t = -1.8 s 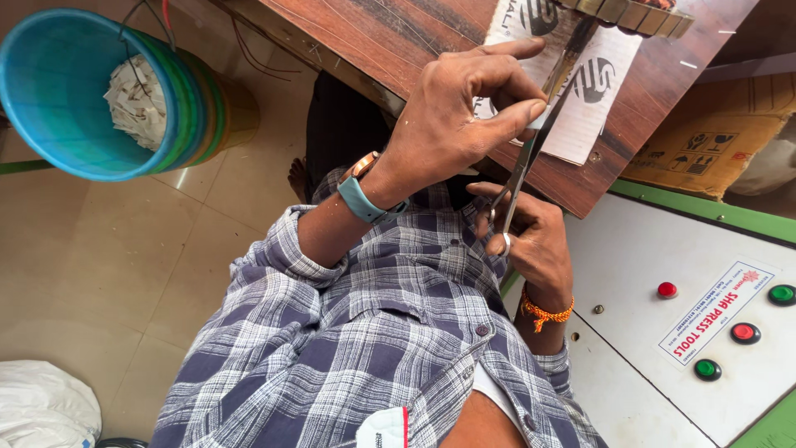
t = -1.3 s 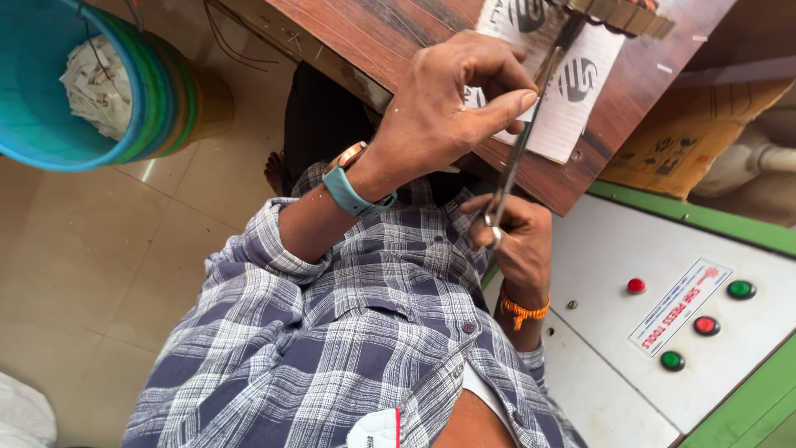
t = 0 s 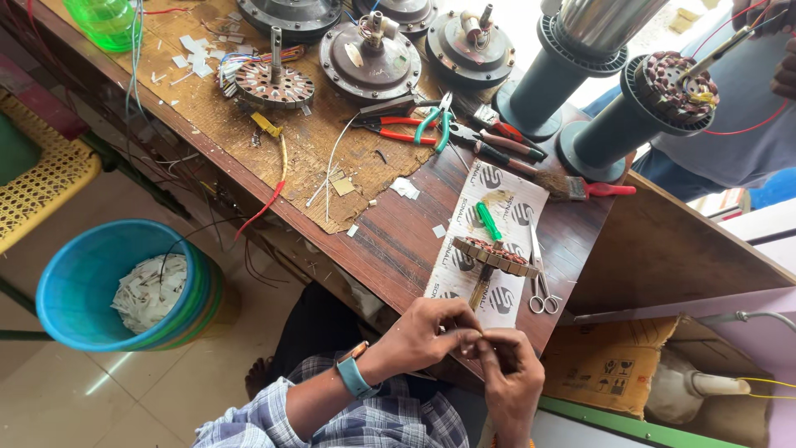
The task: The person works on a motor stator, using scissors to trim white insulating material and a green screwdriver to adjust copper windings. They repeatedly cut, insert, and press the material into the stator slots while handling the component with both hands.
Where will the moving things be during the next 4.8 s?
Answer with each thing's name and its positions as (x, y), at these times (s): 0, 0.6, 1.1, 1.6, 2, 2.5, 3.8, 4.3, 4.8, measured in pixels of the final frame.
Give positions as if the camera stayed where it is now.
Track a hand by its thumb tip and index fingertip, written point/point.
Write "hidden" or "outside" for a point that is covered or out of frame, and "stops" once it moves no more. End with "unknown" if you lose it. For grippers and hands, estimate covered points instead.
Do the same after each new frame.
small white insulation piece: (480, 336) (483, 325) (480, 315) (502, 322) (470, 308) (466, 323) (470, 315) (506, 318) (541, 320)
left hand: (473, 334)/(474, 330) (478, 325)/(479, 320) (476, 316)/(475, 309) (493, 329)/(495, 313) (456, 308)/(460, 301) (464, 321)/(461, 313) (469, 322)/(468, 304) (467, 343)/(477, 333) (494, 259)/(533, 258)
right hand: (482, 340)/(485, 333) (487, 332)/(493, 321) (482, 312)/(482, 308) (508, 321)/(517, 311) (473, 312)/(477, 302) (469, 321)/(476, 317) (475, 321)/(483, 323) (491, 344)/(487, 348) (545, 326)/(543, 325)

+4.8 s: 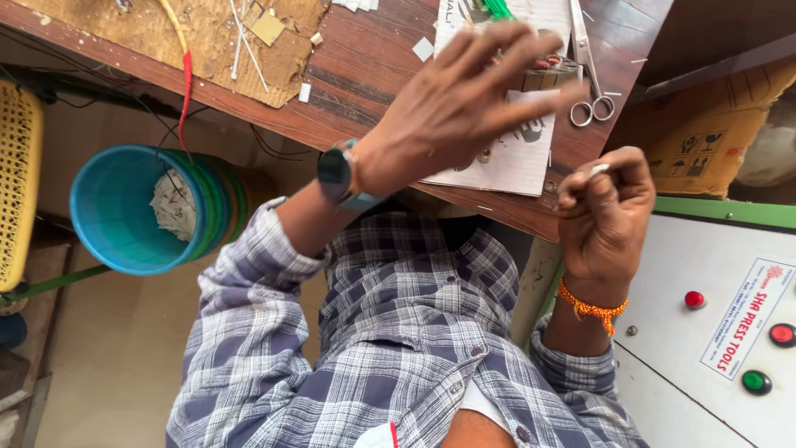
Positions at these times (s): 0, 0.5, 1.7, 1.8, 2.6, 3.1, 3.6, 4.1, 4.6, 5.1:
copper-wound stator with shaft: (541, 72) (514, 99) (492, 89) (490, 89) (515, 81) (529, 66) (505, 74) (509, 80) stops
small white insulation piece: (598, 171) (579, 121) (552, 107) (550, 107) (560, 103) (568, 89) (553, 97) (542, 101) stops
left hand: (523, 96)/(583, 84) (529, 101)/(568, 9) (488, 92)/(485, 38) (486, 96)/(487, 22) (522, 105)/(520, 76) (530, 101)/(516, 72) (530, 105)/(504, 81) (535, 107)/(516, 81) stops
right hand: (603, 179)/(601, 175) (587, 113)/(599, 116) (556, 93)/(564, 99) (555, 94)/(563, 99) (563, 90)/(574, 96) (581, 88)/(585, 86) (565, 95)/(571, 89) (549, 104)/(551, 101) stops

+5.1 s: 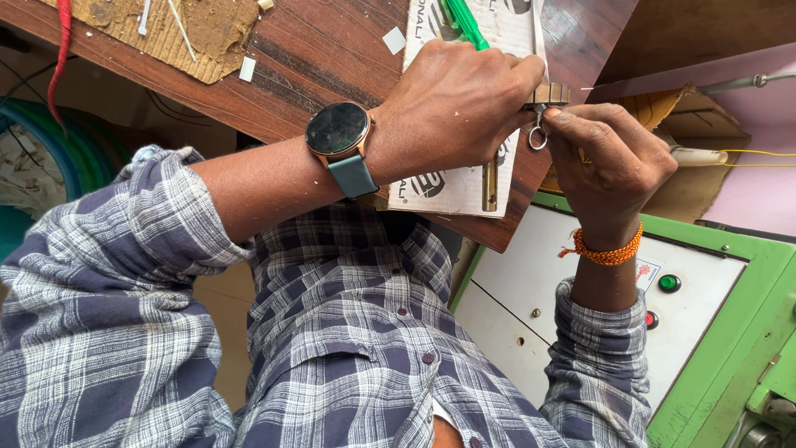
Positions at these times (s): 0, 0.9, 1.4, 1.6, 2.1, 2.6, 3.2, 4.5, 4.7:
copper-wound stator with shaft: (529, 96) (496, 79) (481, 74) (474, 76) (482, 75) (501, 81) (513, 77) (517, 86) (516, 87)
small white insulation piece: (540, 111) (562, 9) outside (524, 9) (552, 17) (586, 20) (538, 95) (529, 99) (531, 100)
left hand: (534, 115)/(514, 83) (492, 104)/(528, 32) (442, 98)/(491, 69) (462, 119)/(497, 111) (486, 95)/(502, 46) (496, 99)/(503, 49) (515, 101)/(512, 55) (520, 106)/(495, 82) (521, 108)/(495, 83)
right hand: (545, 113)/(555, 112) (578, 2)/(584, 17) outside outside/(545, 9) outside/(561, 11) outside/(630, 5) (552, 89)/(556, 90) (531, 103)/(538, 99) (533, 103)/(541, 102)

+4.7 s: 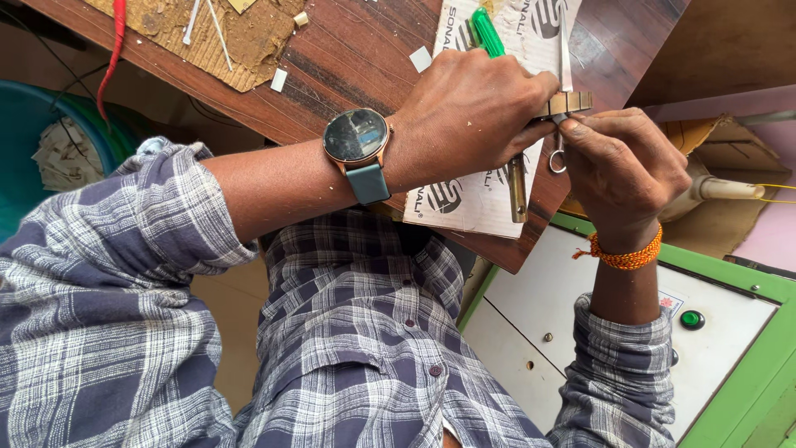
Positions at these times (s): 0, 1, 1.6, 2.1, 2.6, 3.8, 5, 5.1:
copper-wound stator with shaft: (545, 106) (552, 108) (546, 104) (543, 100) (525, 113) (508, 150) (512, 135) (505, 135)
left hand: (549, 127)/(523, 101) (554, 130)/(524, 103) (541, 118)/(522, 94) (540, 123)/(524, 98) (520, 131)/(518, 100) (511, 188)/(514, 137) (506, 169)/(505, 129) (505, 167)/(501, 128)
right hand: (561, 123)/(571, 122) (560, 124)/(567, 124) (566, 124)/(567, 116) (561, 122)/(559, 112) (535, 130)/(578, 120) (503, 178)/(540, 137) (513, 154)/(533, 142) (508, 156)/(532, 138)

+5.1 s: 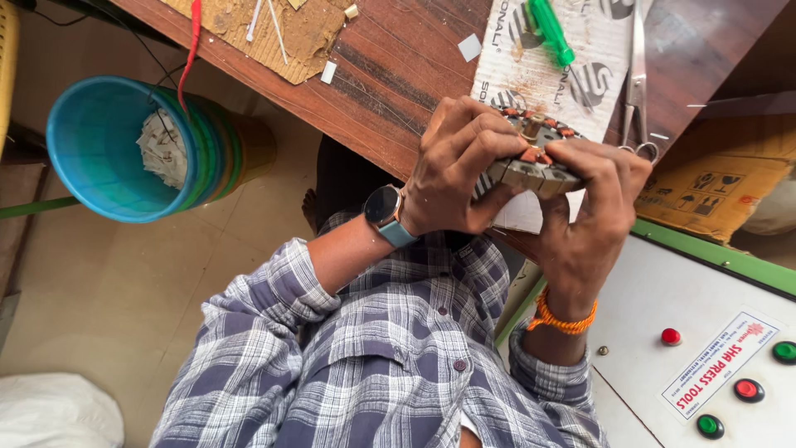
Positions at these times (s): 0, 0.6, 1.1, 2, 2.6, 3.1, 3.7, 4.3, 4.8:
copper-wound stator with shaft: (530, 152) (545, 154) (548, 132) (537, 136) (541, 141) (541, 146) (539, 157) stops
green screwdriver: (553, 37) (553, 37) (585, 95) (651, 216) (644, 210) (629, 224) (575, 262) (585, 272) (549, 269)
left hand: (529, 184)/(523, 147) (535, 177)/(555, 158) (530, 166)/(573, 127) (530, 151)/(551, 121) (530, 156)/(554, 125) (528, 145)/(568, 134) (523, 143)/(564, 145) (529, 142)/(550, 143) (531, 150)/(550, 144)
right hand: (532, 173)/(559, 156) (593, 196)/(626, 148) unknown

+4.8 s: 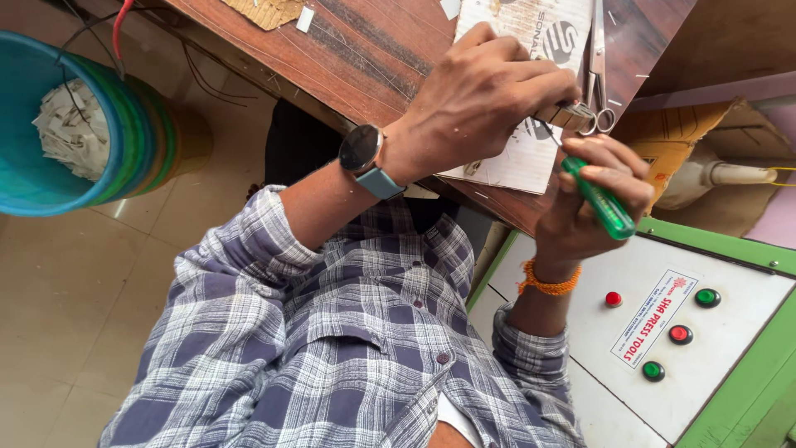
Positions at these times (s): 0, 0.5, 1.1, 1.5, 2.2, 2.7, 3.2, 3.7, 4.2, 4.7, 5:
steel scissors: (596, 62) (596, 62) (616, 46) (609, 109) outside (748, 212) (550, 191) (528, 181) (525, 190) (564, 174) (531, 185)
green screwdriver: (592, 190) (623, 11) outside stops
small white insulation piece: (450, 6) (450, 6) (409, 27) (384, 131) (466, 146) (550, 162) (563, 133) (550, 138) (546, 138) (528, 86) (537, 116)
left hand: (546, 95)/(566, 86) (473, 3)/outside (409, 76)/(403, 32) (371, 151)/(380, 136) (402, 149)/(417, 137) (545, 170)/(568, 158) (551, 141)/(562, 126) (557, 129)/(556, 123) (548, 124)/(544, 118) (517, 93)/(511, 88) (526, 119)/(540, 89)
right hand: (568, 166)/(599, 166) (605, 21)/(612, 17) (600, 99)/(616, 91) (597, 159)/(613, 143) (712, 186)/(718, 145) (609, 238)/(607, 220) (494, 245)/(486, 206) (480, 268)/(473, 195) (477, 262)/(474, 203) (499, 259)/(492, 198) (482, 259)/(478, 198)

